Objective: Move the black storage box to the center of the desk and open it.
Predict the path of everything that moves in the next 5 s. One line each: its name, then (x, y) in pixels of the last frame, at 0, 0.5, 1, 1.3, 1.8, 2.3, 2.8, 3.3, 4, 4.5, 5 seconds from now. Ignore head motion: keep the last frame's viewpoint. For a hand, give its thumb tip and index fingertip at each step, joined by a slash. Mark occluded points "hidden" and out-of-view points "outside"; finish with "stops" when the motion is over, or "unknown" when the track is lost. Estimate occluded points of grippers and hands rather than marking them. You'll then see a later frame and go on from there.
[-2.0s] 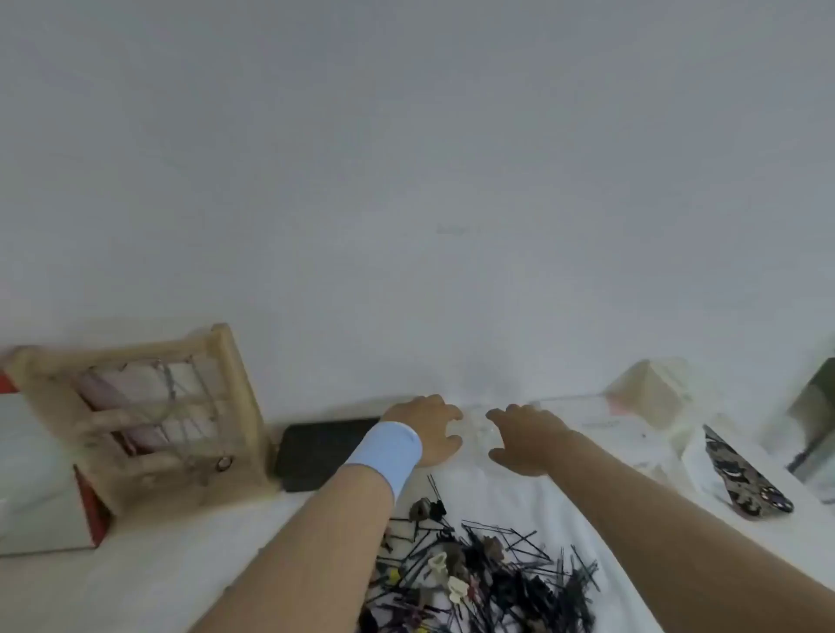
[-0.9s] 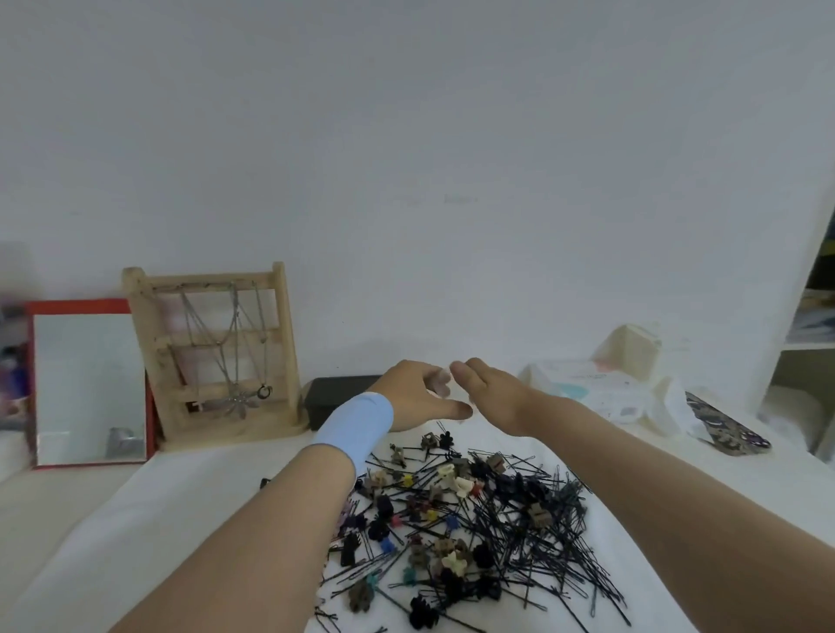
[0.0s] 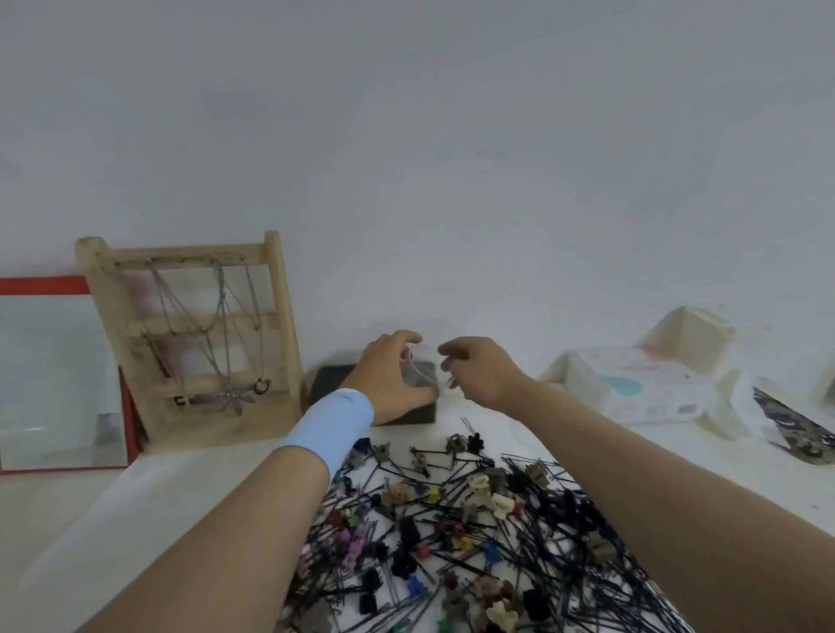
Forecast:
black translucent storage box: (372, 395) (372, 395) (353, 402) (376, 395) (379, 397) (380, 389) (377, 383) (374, 393) stops
clear round plastic container: (420, 369) (278, 432) hidden hidden hidden hidden hidden hidden hidden (242, 463) (242, 463)
left hand: (443, 390)/(421, 340) (270, 467)/(267, 399) (307, 407)/(322, 383) (333, 411)/(346, 387) (335, 398)/(350, 379) (365, 397)/(364, 392) (366, 400)/(365, 373) (348, 407)/(355, 402) (359, 440)/(355, 440) (370, 413)/(378, 412) (369, 431)/(381, 430)
right hand: (457, 365)/(441, 352) (308, 437)/(299, 426) (398, 393)/(383, 379) (409, 405)/(403, 384) (410, 395)/(404, 380) (435, 342)/(422, 338) (406, 393)/(385, 357) (385, 410)/(376, 419) (396, 387)/(396, 388) (401, 437)/(394, 436) (420, 408)/(402, 412)

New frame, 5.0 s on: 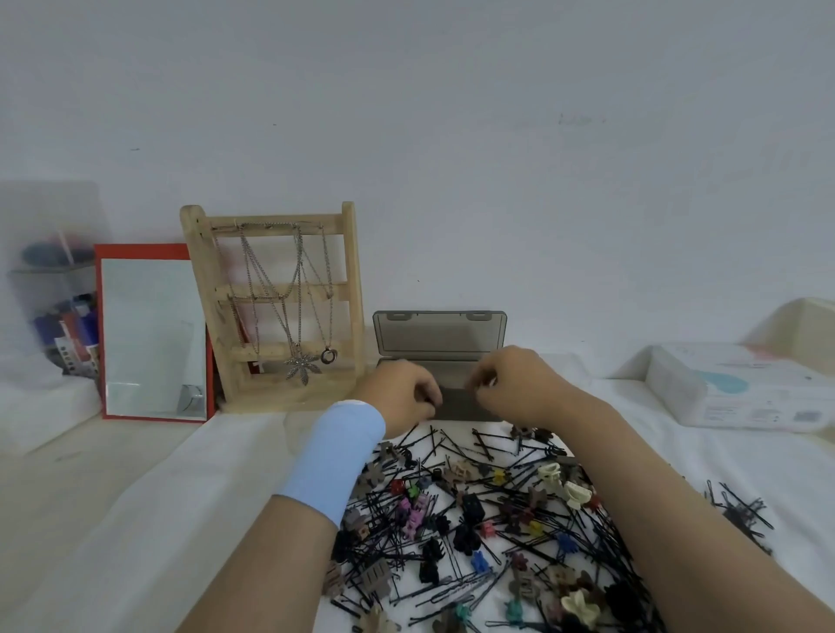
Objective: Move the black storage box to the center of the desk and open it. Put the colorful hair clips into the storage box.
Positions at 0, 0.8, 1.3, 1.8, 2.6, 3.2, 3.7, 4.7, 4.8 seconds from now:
small black hair clip: hidden hidden hidden hidden hidden hidden (457, 433) (457, 387) (458, 372)
left hand: (430, 405)/(442, 405) (446, 394)/(450, 394) (458, 375)/(458, 344) (530, 423)/(526, 412) (451, 379)/(460, 361) (451, 469)/(452, 456) (434, 433)/(436, 438) (417, 379)/(433, 367) (420, 380)/(436, 351)
right hand: (485, 385)/(465, 389) (483, 393)/(461, 351) (522, 366)/(502, 368) (556, 429)/(548, 418) (480, 375)/(479, 358) (474, 462)/(464, 439) (463, 452)/(451, 438) (460, 387)/(462, 379) (459, 376)/(461, 366)

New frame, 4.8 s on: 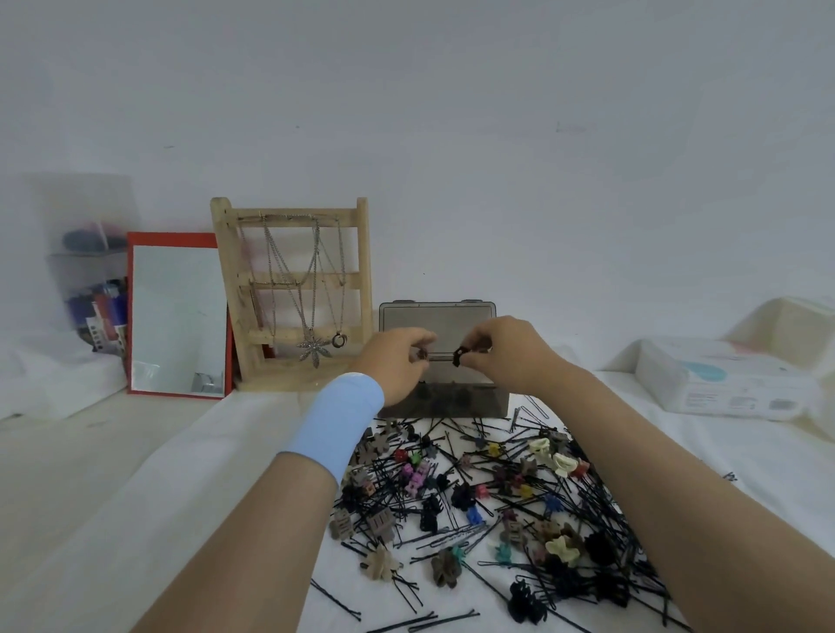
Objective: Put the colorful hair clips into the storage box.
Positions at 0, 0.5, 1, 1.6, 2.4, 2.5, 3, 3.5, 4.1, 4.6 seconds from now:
left hand: (424, 360)/(439, 335) (377, 437)/(381, 432) (364, 433)/(360, 422) (328, 411)/(355, 410) (372, 373)/(378, 366) (386, 360)/(392, 348) (360, 413)/(372, 410) (342, 463)/(356, 461) (338, 428)/(350, 412) (386, 359)/(398, 344)
right hand: (460, 358)/(462, 350) (392, 421)/(382, 417) (388, 421)/(375, 419) (371, 423)/(380, 434) (431, 355)/(419, 330) (432, 353)/(419, 339) (396, 406)/(373, 418) (378, 419)/(380, 421) (372, 533)/(365, 511) (436, 365)/(439, 360)

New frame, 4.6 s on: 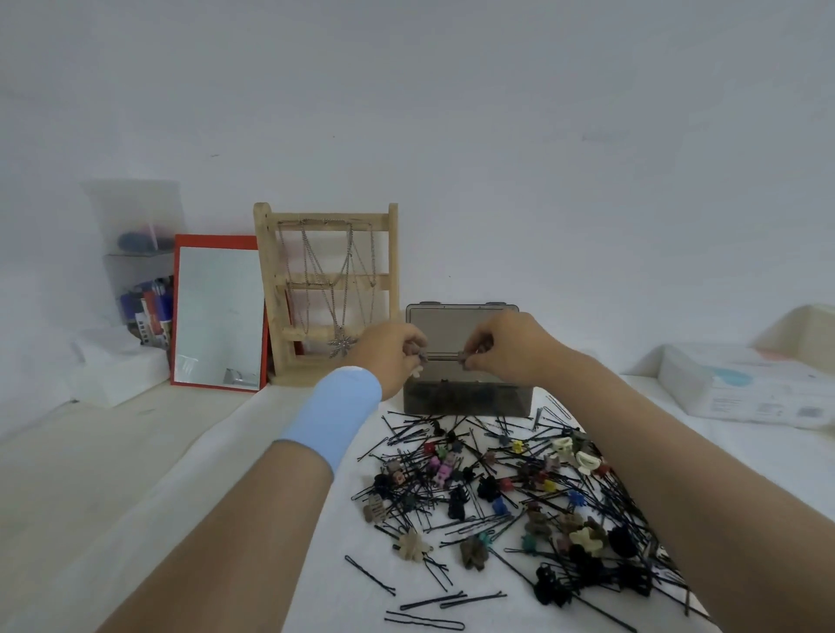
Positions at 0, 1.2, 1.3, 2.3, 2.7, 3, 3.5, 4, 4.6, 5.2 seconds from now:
beige flower hair clip: (412, 546) (412, 546) (412, 546) (412, 546) (412, 546) (412, 546) (412, 546) (409, 518) hidden hidden
left hand: (415, 357)/(425, 343) (372, 483)/(354, 475) (368, 465)/(356, 460) (457, 359)/(462, 345) (474, 398)/(474, 390) (480, 497)/(464, 485) (467, 507)/(466, 504) (414, 516)/(422, 510) (458, 507)/(467, 493) (451, 367)/(462, 342)
right hand: (462, 363)/(466, 359) (401, 456)/(393, 445) (411, 436)/(389, 434) (484, 360)/(479, 341) (487, 424)/(480, 423) (475, 499)/(481, 484) (478, 454)/(472, 457) (461, 548)/(441, 530) (483, 433)/(468, 445) (492, 358)/(483, 354)

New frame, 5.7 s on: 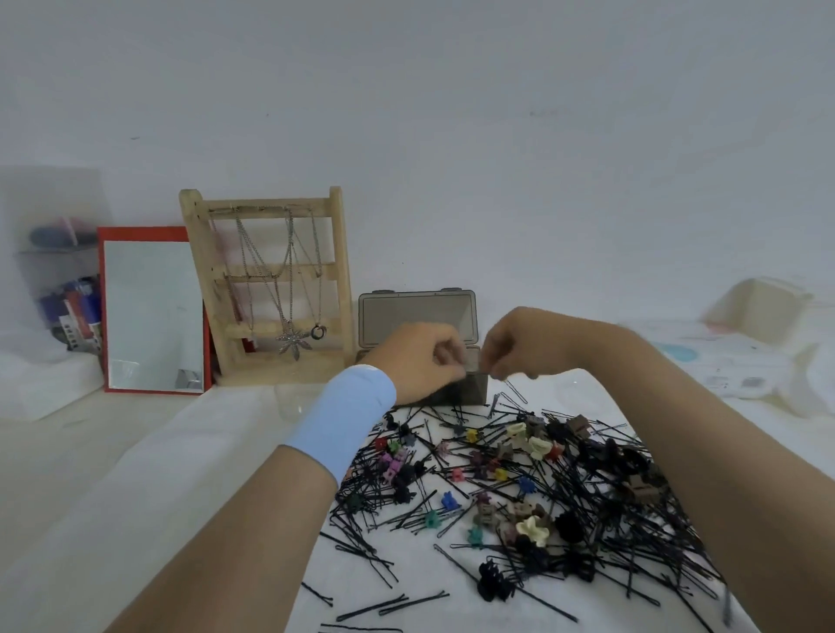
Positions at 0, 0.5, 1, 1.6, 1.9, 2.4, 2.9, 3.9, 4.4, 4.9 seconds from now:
left hand: (462, 370)/(466, 363) (529, 434)/(532, 419) (514, 404)/(514, 398) (527, 429)/(535, 418) (511, 403)/(519, 408) (426, 343)/(436, 346) (407, 408)/(404, 407) (371, 456)/(360, 441) (444, 421)/(453, 416) (484, 445)/(495, 425)
right hand: (494, 375)/(485, 375) (540, 425)/(530, 423) (536, 422)/(533, 418) (556, 402)/(520, 386) (539, 417)/(512, 419) (484, 358)/(472, 350) (431, 420)/(420, 414) (397, 471)/(397, 460) (489, 414)/(481, 413) (538, 459)/(521, 434)

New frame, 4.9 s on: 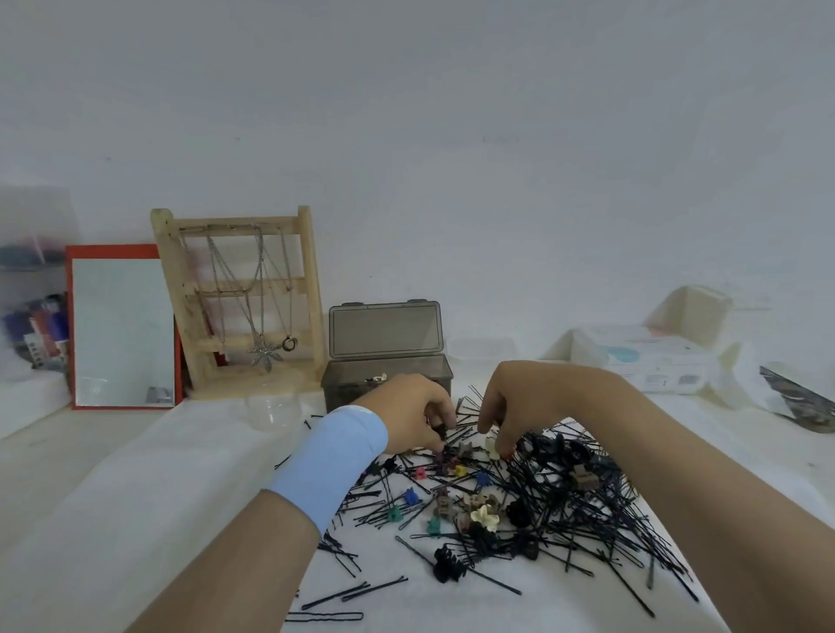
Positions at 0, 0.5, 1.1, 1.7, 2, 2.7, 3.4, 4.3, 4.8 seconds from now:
cream hair clip: (496, 446) (463, 375) (428, 359) hidden hidden hidden hidden hidden hidden
left hand: (445, 444)/(455, 425) (410, 375)/(424, 361) (387, 362)/(395, 353) (442, 413)/(450, 412) (497, 418)/(509, 413) (482, 399)/(489, 399) (377, 356)/(385, 342) (478, 490)/(493, 482) (459, 463)/(458, 459)
right hand: (493, 454)/(479, 432) (458, 384)/(452, 382) (417, 359)/(431, 368) (469, 398)/(452, 388) (538, 384)/(511, 404) (513, 410)/(507, 403) (402, 363)/(400, 345) (488, 431)/(449, 435) (470, 411)/(462, 431)

